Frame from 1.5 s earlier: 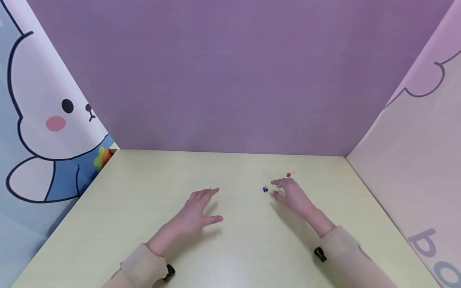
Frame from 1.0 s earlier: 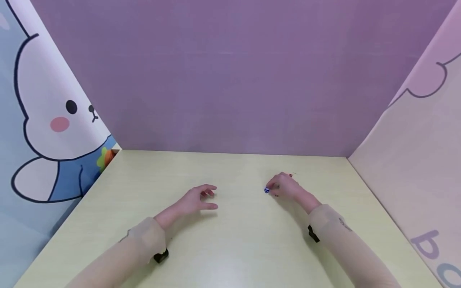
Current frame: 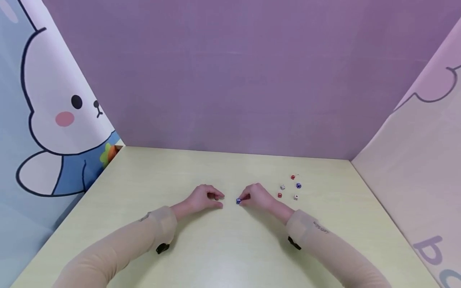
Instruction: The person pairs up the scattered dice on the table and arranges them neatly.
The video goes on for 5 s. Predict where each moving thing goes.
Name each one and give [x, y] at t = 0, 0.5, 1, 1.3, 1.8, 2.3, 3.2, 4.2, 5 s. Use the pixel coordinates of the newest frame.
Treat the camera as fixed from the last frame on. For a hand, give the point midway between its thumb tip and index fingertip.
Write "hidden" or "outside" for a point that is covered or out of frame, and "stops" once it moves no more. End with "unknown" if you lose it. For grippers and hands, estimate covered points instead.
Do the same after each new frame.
blue die: [238, 201] [224, 202] [221, 200] [220, 200] [218, 201] [219, 201] [219, 201] [219, 202] [222, 199]
blue die: [298, 186] [298, 186] [298, 186] [298, 186] [298, 186] [298, 186] [290, 183] [263, 190] [237, 201]
right hand: [238, 203] [224, 204] [223, 204] [222, 203] [253, 198] [299, 183] [290, 184] [262, 192] [236, 203]

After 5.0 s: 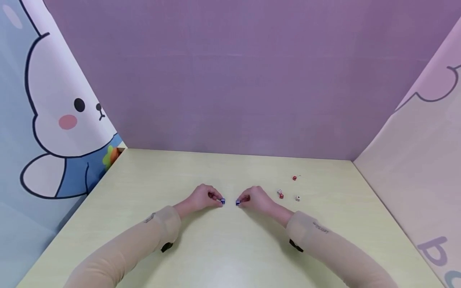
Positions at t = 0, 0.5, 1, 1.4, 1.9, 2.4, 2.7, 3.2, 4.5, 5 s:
blue die: [238, 202] [229, 200] stops
white die: [279, 191] [279, 191] [279, 191] [279, 191] [279, 191] [277, 191] [270, 189] [259, 196] [222, 209] [221, 209]
right hand: [237, 204] [228, 203] [229, 202] [249, 198] [279, 190] [277, 192] [271, 191] [261, 198] [225, 210] [223, 209]

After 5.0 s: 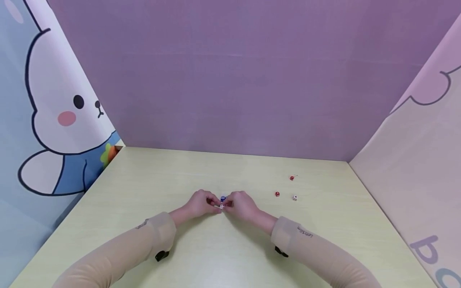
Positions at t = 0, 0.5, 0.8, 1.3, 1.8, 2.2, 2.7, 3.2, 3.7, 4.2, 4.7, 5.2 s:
white die: [295, 198] [295, 198] [295, 198] [295, 198] [295, 198] [291, 198] [279, 201] [263, 207] [243, 207] [230, 206] [226, 205] [226, 206]
right hand: [221, 208] [236, 212] [254, 213] [289, 203] [296, 200] [290, 200] [278, 204] [262, 210] [242, 211] [230, 209] [226, 208] [233, 206]

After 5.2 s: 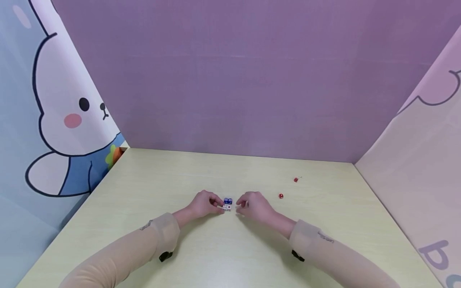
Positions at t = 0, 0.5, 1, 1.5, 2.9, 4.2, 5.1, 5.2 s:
red die: [281, 196] [281, 196] [281, 195] [276, 196] [243, 219] [224, 216] stops
left hand: [223, 210] [222, 210] [222, 210] [222, 210] [220, 213] [222, 219] stops
right hand: [237, 208] [274, 196] [282, 198] [276, 199] [243, 223] [224, 219] [279, 200] [285, 196]

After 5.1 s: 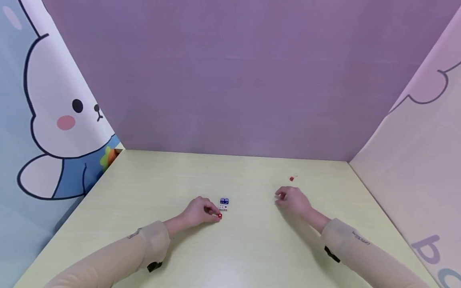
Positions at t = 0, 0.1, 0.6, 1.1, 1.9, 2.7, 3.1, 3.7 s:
red die: [292, 178] [292, 178] [291, 179] [291, 178] [269, 192] [243, 217] [230, 218] [223, 216]
right hand: [275, 199] [281, 195] [293, 183] [291, 181] [269, 194] [243, 221] [230, 220] [224, 218]

